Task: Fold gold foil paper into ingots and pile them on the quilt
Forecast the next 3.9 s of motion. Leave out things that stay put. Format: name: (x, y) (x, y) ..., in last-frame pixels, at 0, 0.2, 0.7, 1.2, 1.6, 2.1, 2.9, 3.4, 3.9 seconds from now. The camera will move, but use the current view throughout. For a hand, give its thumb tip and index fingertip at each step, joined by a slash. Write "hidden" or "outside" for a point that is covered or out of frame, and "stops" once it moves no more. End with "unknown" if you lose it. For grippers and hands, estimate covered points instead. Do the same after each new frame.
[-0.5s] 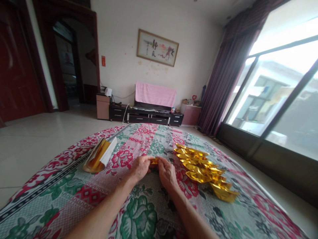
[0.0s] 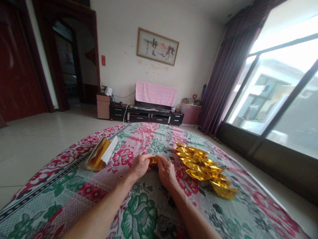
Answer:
left hand: (151, 160)/(156, 156) (150, 159)/(155, 155) (150, 159)/(153, 153) (157, 159)/(157, 154) (152, 157)/(156, 155) (153, 159)/(155, 154) (152, 157)/(154, 154) stops

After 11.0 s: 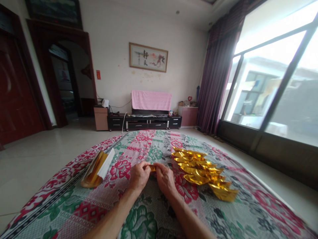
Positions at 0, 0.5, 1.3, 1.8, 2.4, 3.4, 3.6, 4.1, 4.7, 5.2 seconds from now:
folded gold foil ingot: (153, 169) (154, 169) (152, 170) (152, 170) (151, 171) (150, 171) (151, 171) (159, 167) (193, 169) (194, 173)
left hand: (148, 166)/(151, 165) (149, 167)/(153, 166) (146, 167)/(149, 170) (147, 165)/(147, 174) (142, 165)/(142, 172) (143, 174)/(146, 168) (144, 174)/(147, 170) (153, 170)/(153, 169) (183, 164)/(187, 164) (185, 166)/(189, 168)
right hand: (158, 166)/(152, 165) (159, 166)/(154, 164) (158, 166)/(153, 167) (158, 165)/(154, 170) (166, 166)/(162, 162) (171, 190)/(164, 188) (170, 190)/(164, 188) (175, 187)/(168, 186) (214, 175)/(207, 166) (214, 176)/(208, 168)

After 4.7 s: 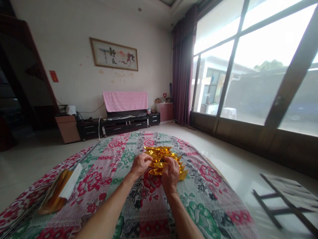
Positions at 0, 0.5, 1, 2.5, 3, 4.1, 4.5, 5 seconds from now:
left hand: (149, 161)/(152, 161) (151, 162)/(154, 163) (151, 164)/(154, 164) (149, 166)/(152, 165) (134, 175)/(138, 175) (128, 187)/(132, 183) stops
right hand: (169, 164)/(165, 159) (170, 165)/(167, 159) (169, 165)/(165, 160) (168, 165)/(163, 161) (142, 179)/(136, 180) (133, 194)/(130, 195) stops

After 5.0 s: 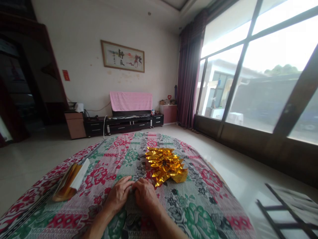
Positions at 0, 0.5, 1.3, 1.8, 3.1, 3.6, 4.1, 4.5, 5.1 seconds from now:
gold foil sheet with white back: hidden hidden hidden hidden (83, 168) (84, 169) (102, 165) (122, 173) (126, 169)
left hand: (131, 185)/(135, 183) (131, 185)/(135, 182) (130, 186)/(135, 182) (125, 183)/(129, 177) (77, 173)/(81, 170) (78, 172)/(80, 168) (103, 170)/(106, 169) (120, 181)/(124, 181) (120, 176)/(120, 168)
right hand: (138, 190)/(133, 190) (138, 189)/(133, 190) (140, 189)/(133, 188) (138, 183)/(136, 184) (136, 178)/(131, 178) (136, 178)/(131, 179) (137, 177)/(131, 175) (138, 178)/(133, 168) (132, 173)/(129, 172)

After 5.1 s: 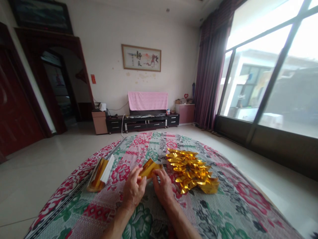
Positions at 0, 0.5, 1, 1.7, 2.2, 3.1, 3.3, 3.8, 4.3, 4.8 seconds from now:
gold foil sheet with white back: (149, 170) (146, 174) (148, 175) (147, 175) (146, 170) (148, 182) (148, 180) stops
left hand: (143, 177)/(142, 168) (135, 173)/(134, 169) (139, 172)/(140, 172) (140, 171)/(139, 170) (140, 171)/(141, 169) (140, 191)/(144, 189) (142, 181)/(144, 179) (139, 177)/(145, 173) (139, 178)/(144, 178) (139, 178)/(144, 174)
right hand: (156, 175)/(152, 173) (157, 176)/(153, 173) (160, 174)/(163, 159) (158, 175)/(155, 174) (155, 172)/(154, 173) (158, 190)/(154, 190) (156, 178)/(156, 184) (156, 175)/(158, 179) (156, 177)/(158, 172) (156, 178)/(157, 172)

